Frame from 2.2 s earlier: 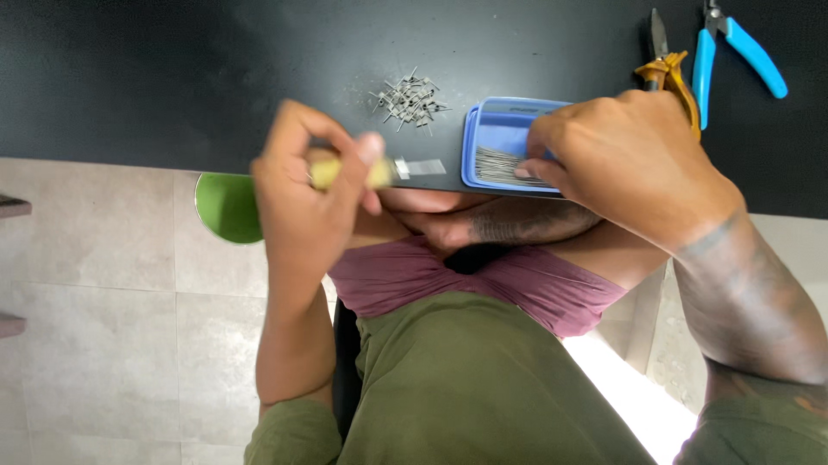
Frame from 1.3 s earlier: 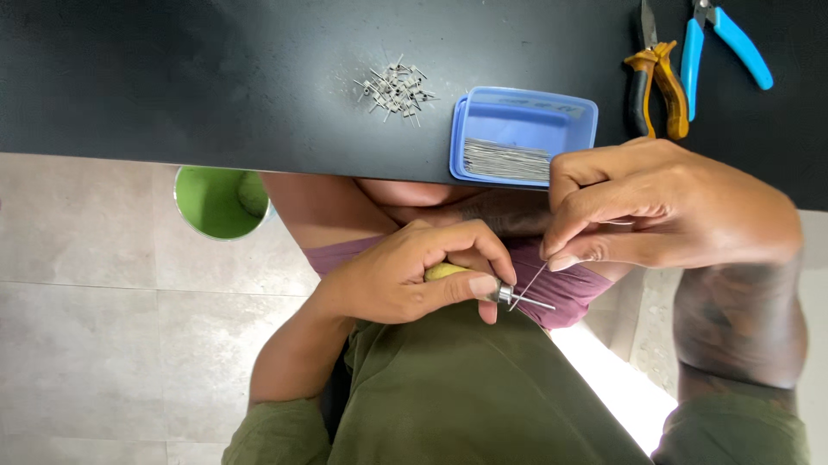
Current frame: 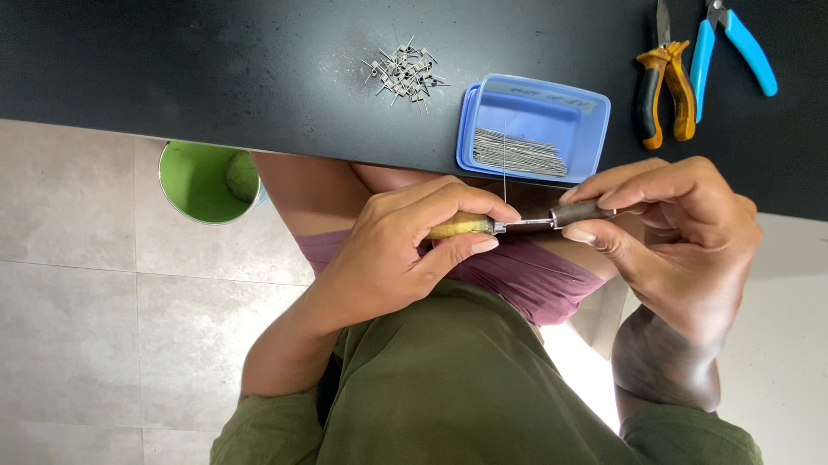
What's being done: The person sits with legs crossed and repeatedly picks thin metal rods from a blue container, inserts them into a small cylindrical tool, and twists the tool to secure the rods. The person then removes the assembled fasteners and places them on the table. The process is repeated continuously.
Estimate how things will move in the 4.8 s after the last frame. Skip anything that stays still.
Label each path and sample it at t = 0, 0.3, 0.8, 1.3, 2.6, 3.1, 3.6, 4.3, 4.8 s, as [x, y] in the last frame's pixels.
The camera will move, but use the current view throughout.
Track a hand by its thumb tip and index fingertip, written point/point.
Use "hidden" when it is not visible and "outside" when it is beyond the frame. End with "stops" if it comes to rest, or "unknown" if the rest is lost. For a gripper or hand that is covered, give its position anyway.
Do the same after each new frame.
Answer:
yellow-handled coiling tool: [476, 225] [485, 222] [510, 214] [520, 211] [516, 210] [513, 207] [342, 117] [474, 251] [490, 283]
dark metal cylinder sleeve: [582, 213] [550, 221] [563, 212] [568, 209] [578, 211] [582, 216] hidden hidden hidden
thin metal rod: [505, 174] [512, 183] [533, 214] [539, 239] [543, 218] [551, 211] hidden hidden hidden
left hand: [495, 236]/[510, 217] [498, 233]/[514, 207] [509, 215]/[526, 204] [511, 203]/[541, 192] [508, 201]/[551, 195] [522, 225]/[505, 196] [384, 82]/[333, 97] [482, 248]/[489, 242] [513, 286]/[521, 281]
right hand: [568, 234]/[619, 207] [558, 228]/[580, 215] [563, 243]/[567, 188] [555, 237]/[586, 193] [608, 249]/[570, 173] [586, 221]/[584, 231] [580, 134]/[565, 128] [552, 164]/[569, 164] [573, 267]/[550, 258]

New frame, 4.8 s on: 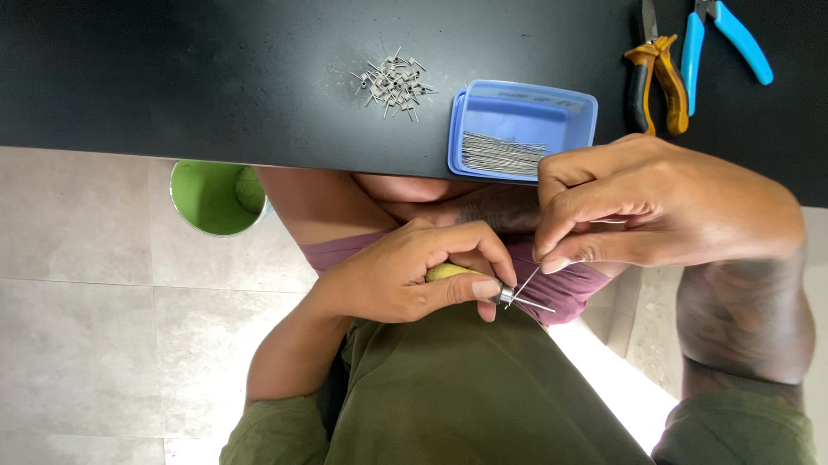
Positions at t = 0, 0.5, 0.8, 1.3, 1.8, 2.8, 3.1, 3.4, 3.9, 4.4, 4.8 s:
yellow-handled coiling tool: [476, 285] [485, 305] [462, 239] [460, 233] [470, 229] [512, 225] [505, 219] [497, 218] [498, 219] [500, 222] [431, 193]
dark metal cylinder sleeve: hidden hidden [613, 191] [565, 220] [541, 224] [563, 219] [565, 214] [566, 214] [566, 217] [571, 220] [586, 193]
thin metal rod: [525, 284] [533, 289] [483, 188] [483, 184] [495, 256] [534, 224] [529, 244] [527, 225] [533, 222] [536, 220] [474, 199]
left hand: [497, 287]/[507, 282] [502, 323]/[527, 314] [476, 251]/[494, 233] [476, 244]/[494, 223] [485, 240]/[498, 211] [498, 213]/[532, 205] [505, 212]/[532, 199] [487, 206]/[536, 201] [496, 210]/[542, 201] [513, 225]/[503, 219] [454, 179]/[418, 173]
right hand: [555, 266]/[533, 258] [552, 272]/[534, 271] [596, 196]/[612, 177] [547, 238]/[593, 215] [542, 239]/[566, 211] [588, 227]/[584, 219] [568, 213]/[591, 214] [583, 223]/[582, 218] [595, 218]/[587, 232] [571, 230]/[577, 230] [581, 218]/[613, 187]

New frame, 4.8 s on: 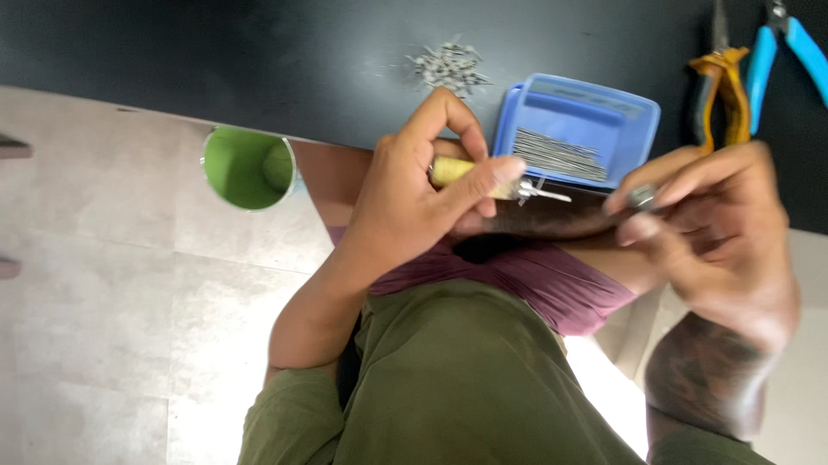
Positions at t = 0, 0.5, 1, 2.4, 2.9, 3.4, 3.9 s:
yellow-handled coiling tool: [489, 181] [423, 159] [515, 258] [529, 303] [515, 232] [523, 232] [557, 226]
dark metal cylinder sleeve: [643, 199] hidden hidden hidden [621, 237] [589, 238] [606, 227]
thin metal rod: hidden hidden hidden [581, 292] [546, 182] [555, 194] [589, 235]
left hand: [517, 168]/[476, 159] [432, 134]/[404, 133] [517, 264]/[526, 252] [548, 318]/[573, 316] [524, 237]/[550, 225] [537, 244]/[557, 216] [547, 220]/[572, 213]
right hand: [633, 225]/[674, 195] [560, 160]/[593, 149] [593, 166]/[606, 165] [604, 279]/[585, 276] [606, 262]/[638, 219] [608, 242]/[624, 237] [595, 262]/[620, 198]

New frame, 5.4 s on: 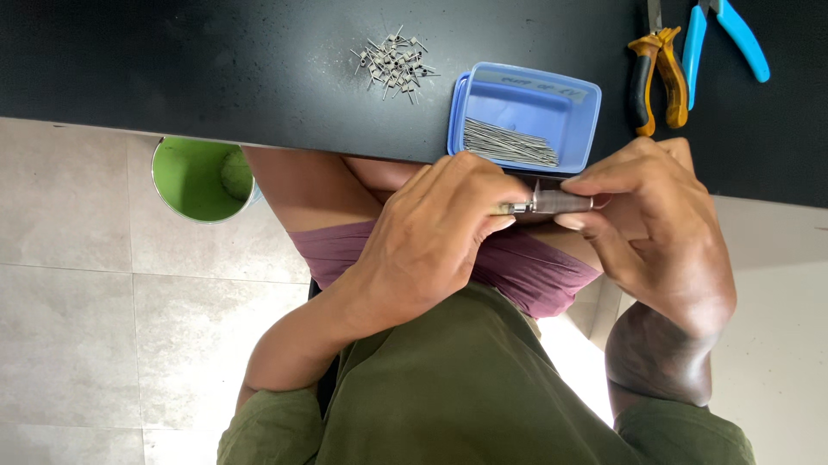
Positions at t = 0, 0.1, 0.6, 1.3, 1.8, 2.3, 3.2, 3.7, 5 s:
yellow-handled coiling tool: [508, 208] [515, 212] [510, 208] [328, 108] [433, 224] [471, 252] [477, 246] [483, 283] [470, 228]
dark metal cylinder sleeve: [564, 201] [568, 207] [566, 204] hidden hidden hidden hidden hidden [580, 227]
thin metal rod: hidden hidden hidden hidden hidden hidden [517, 183] [529, 284] [497, 171]
left hand: [504, 204]/[514, 197] [505, 210]/[526, 196] [507, 205]/[527, 190] [367, 71]/[326, 80] [451, 215]/[436, 203] [491, 254]/[477, 241] [481, 261]/[499, 241] [504, 290]/[513, 282] [485, 235]/[504, 223]
right hand: [558, 216]/[580, 188] [579, 224]/[580, 207] [545, 220]/[564, 199] [570, 121]/[559, 111] [526, 146]/[530, 136] [524, 141]/[533, 134] [560, 196]/[555, 198] [557, 255]/[536, 256] [572, 248]/[579, 200]

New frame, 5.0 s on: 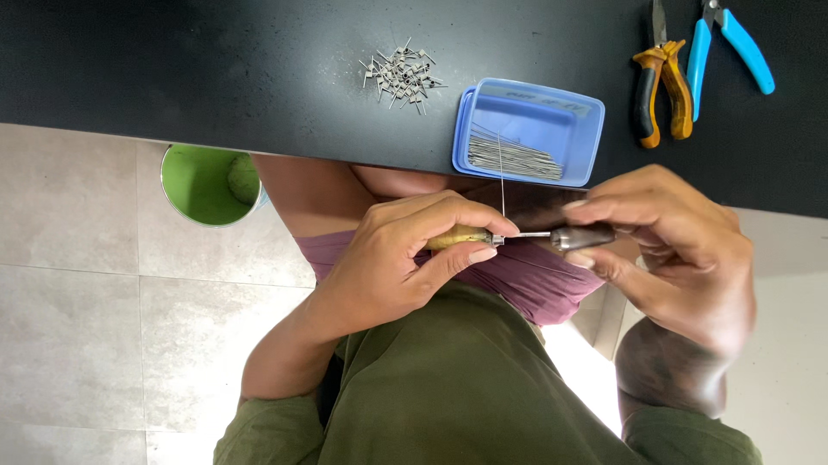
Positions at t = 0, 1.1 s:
yellow-handled coiling tool: [475, 236] [509, 225]
dark metal cylinder sleeve: [583, 236] [561, 221]
thin metal rod: [502, 181] [544, 241]
left hand: [490, 244]/[508, 232] [499, 223]/[522, 210]
right hand: [575, 257]/[583, 209] [570, 226]/[589, 219]

